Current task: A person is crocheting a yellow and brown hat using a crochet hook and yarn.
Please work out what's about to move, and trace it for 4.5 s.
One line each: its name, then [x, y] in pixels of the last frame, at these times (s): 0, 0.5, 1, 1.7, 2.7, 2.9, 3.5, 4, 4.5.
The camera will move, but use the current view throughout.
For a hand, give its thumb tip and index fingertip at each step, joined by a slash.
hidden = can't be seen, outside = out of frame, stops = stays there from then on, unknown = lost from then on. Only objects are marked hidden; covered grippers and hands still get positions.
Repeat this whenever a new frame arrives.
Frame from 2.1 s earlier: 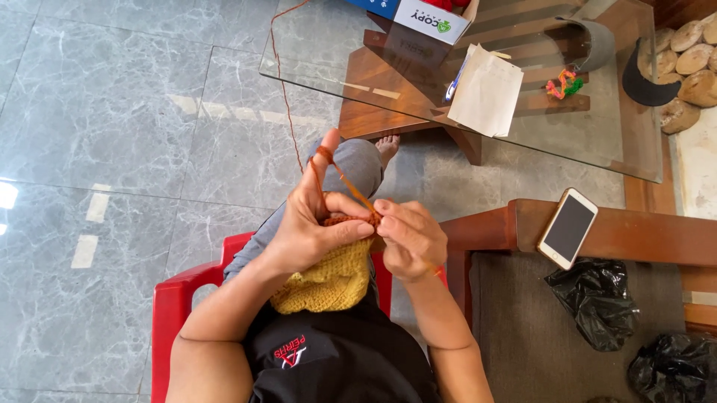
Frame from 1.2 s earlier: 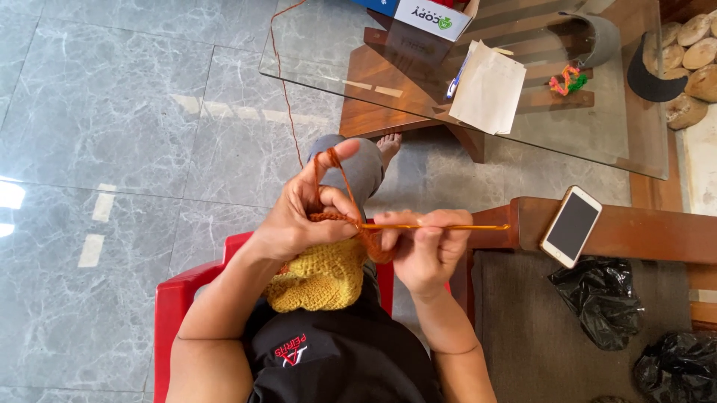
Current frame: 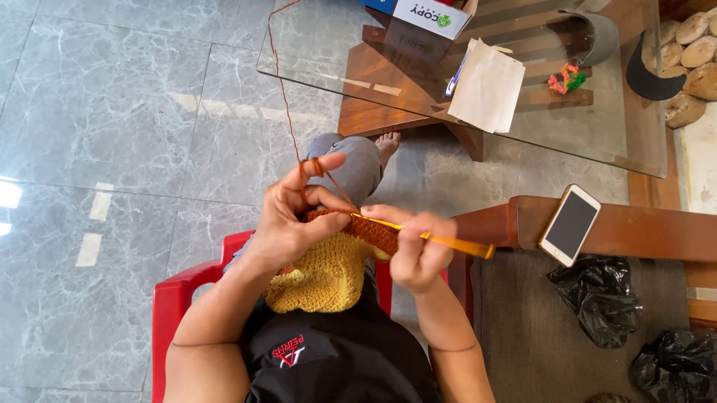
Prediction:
gold crochet hook: [417, 233] [421, 234] [363, 234] [401, 228] [424, 242] [428, 230] [402, 233] [425, 239] [405, 226]
left hand: [348, 220]/[341, 158] [346, 224]/[340, 163] [342, 206]/[332, 176] [358, 224]/[350, 168] [350, 224]/[342, 163] [352, 217]/[344, 161] [346, 218]/[338, 151] [351, 237]/[354, 173] [360, 233]/[352, 164]
right hand: [410, 225]/[405, 225] [415, 235]/[409, 233] [359, 229]/[356, 231] [399, 222]/[397, 224] [417, 239]/[416, 240] [426, 233]/[423, 233] [391, 228]/[392, 229] [422, 240]/[419, 236] [401, 228]/[406, 225]

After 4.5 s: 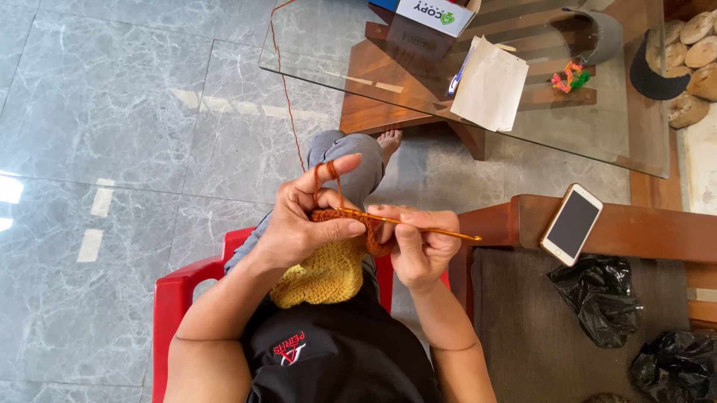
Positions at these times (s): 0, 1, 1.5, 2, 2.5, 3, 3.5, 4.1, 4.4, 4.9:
gold crochet hook: [408, 224] [424, 236] [428, 244] [419, 246] [435, 251] [419, 212] [433, 212] [395, 225] [422, 218] [436, 212]
left hand: [362, 230]/[354, 161] [355, 230]/[352, 160] [347, 234]/[359, 177] [360, 226]/[355, 170] [344, 232]/[354, 187] [362, 230]/[364, 183] [289, 228]/[300, 220] [364, 225]/[319, 125] [363, 221]/[337, 132] [359, 222]/[341, 140]
right hand: [403, 226]/[408, 223] [412, 232]/[417, 232] [420, 246]/[423, 246] [411, 247]/[413, 244] [432, 253]/[431, 248] [413, 212]/[419, 209] [435, 211]/[437, 208] [391, 217]/[396, 224] [412, 217]/[419, 213] [432, 212]/[438, 214]

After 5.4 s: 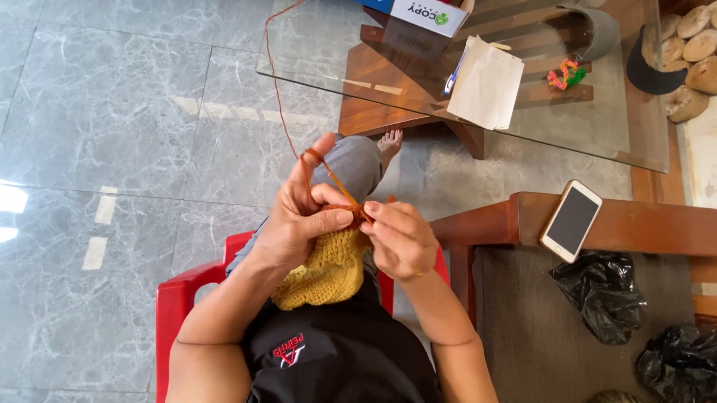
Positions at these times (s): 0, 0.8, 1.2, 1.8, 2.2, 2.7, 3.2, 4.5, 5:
yellow and brown crocheted hat: [326, 266] [334, 264] [328, 262] [331, 266] [329, 267] [321, 263] [327, 266] [326, 258] [334, 243]
gold crochet hook: [375, 225] [376, 216] [405, 232] [389, 227] [382, 228] [436, 247] [373, 229] [378, 208] [346, 206]
left hand: [353, 215]/[324, 138] [366, 220]/[307, 138] [355, 227]/[325, 137] [368, 226]/[340, 147] [361, 227]/[339, 142] [352, 235]/[353, 166] [366, 231]/[347, 147] [339, 216]/[324, 225] [305, 209]/[307, 206]
right hand: [368, 224]/[369, 230] [371, 221]/[376, 222] [398, 229]/[392, 229] [384, 229]/[393, 226] [383, 231]/[379, 240] [437, 252]/[437, 246] [370, 234]/[369, 232] [348, 227]/[353, 206] [378, 211]/[379, 189]

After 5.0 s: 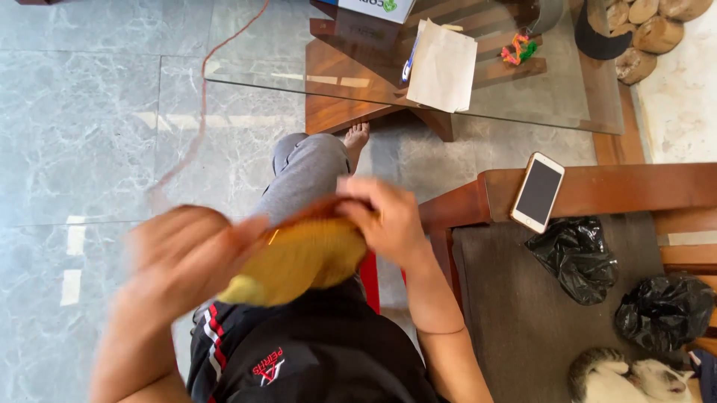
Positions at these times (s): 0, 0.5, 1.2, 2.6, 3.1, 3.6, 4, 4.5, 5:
yellow and brown crocheted hat: [297, 255] [296, 265] [287, 273] [286, 275] [284, 272] [289, 271] [286, 273] [290, 271] [280, 275]
gold crochet hook: [308, 215] [354, 205] [360, 211] [373, 222] [323, 237] [368, 223] [317, 229] [331, 233] [348, 245]
left hand: [259, 226]/[260, 223] [318, 215]/[306, 168] [313, 233]/[279, 145] [308, 229]/[291, 173] [297, 227]/[279, 170] [309, 228]/[292, 182] [306, 224]/[273, 158] [307, 235]/[273, 164] [265, 236]/[261, 165]
right hand: [342, 215]/[339, 194] [344, 208]/[336, 200] [367, 218]/[356, 211] [376, 226]/[362, 222] [329, 248]/[321, 243] [375, 224]/[359, 221] [312, 236]/[309, 230] [329, 237]/[323, 226] [347, 243]/[338, 243]

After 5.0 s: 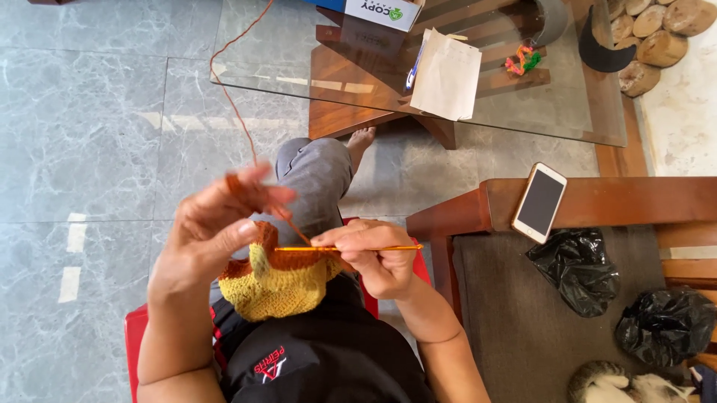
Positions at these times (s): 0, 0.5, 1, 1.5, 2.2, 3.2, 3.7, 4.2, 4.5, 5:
yellow and brown crocheted hat: [280, 276] [284, 267] [283, 274] [287, 275] [292, 273] [291, 281] [303, 283] [305, 277] [303, 277] [299, 281]
gold crochet hook: [350, 249] [363, 209] [367, 228] [375, 240] [386, 244] [385, 258] [381, 243] [373, 222] [378, 211] [405, 215]
left hand: [267, 237]/[265, 166] [279, 195]/[248, 123] [270, 172]/[272, 167] [287, 213]/[264, 118] [304, 201]/[323, 147] [326, 201]/[318, 201] [350, 244]/[297, 145] [337, 231]/[284, 140] [336, 234]/[298, 144] [334, 247]/[317, 153]
right hand: [348, 247]/[339, 246] [371, 207]/[365, 208] [373, 227]/[366, 225] [375, 243]/[370, 237] [378, 245]/[373, 236] [389, 268]/[381, 259] [376, 248]/[374, 238] [377, 227]/[375, 219] [398, 208]/[387, 209] [420, 216]/[409, 214]

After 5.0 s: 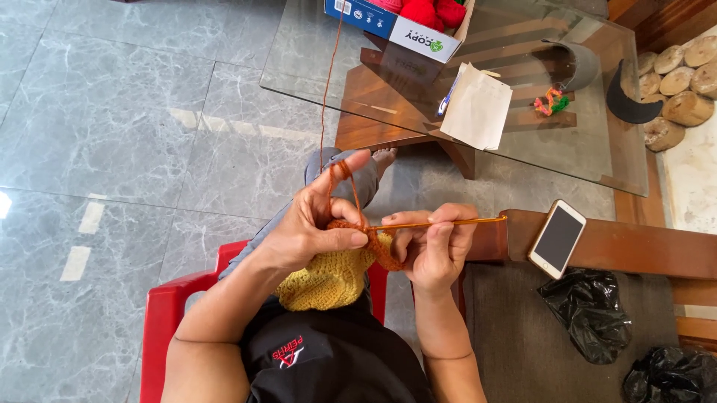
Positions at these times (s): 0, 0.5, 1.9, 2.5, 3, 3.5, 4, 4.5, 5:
gold crochet hook: [437, 223] [440, 235] [443, 228] [439, 233] [438, 239] [429, 243] [418, 243] stops
left hand: [368, 243]/[362, 155] [366, 245]/[368, 167] [360, 223]/[363, 194] [359, 222]/[364, 206] [359, 223]/[365, 205] [351, 215]/[357, 201] [352, 219]/[358, 206] stops
right hand: [452, 225]/[441, 222] [449, 238]/[439, 233] [455, 232]/[447, 227] [445, 237]/[438, 232] [441, 244]/[435, 238] [426, 247]/[410, 245] [410, 246]/[392, 244] [411, 250]/[399, 244] [412, 250]/[406, 242]

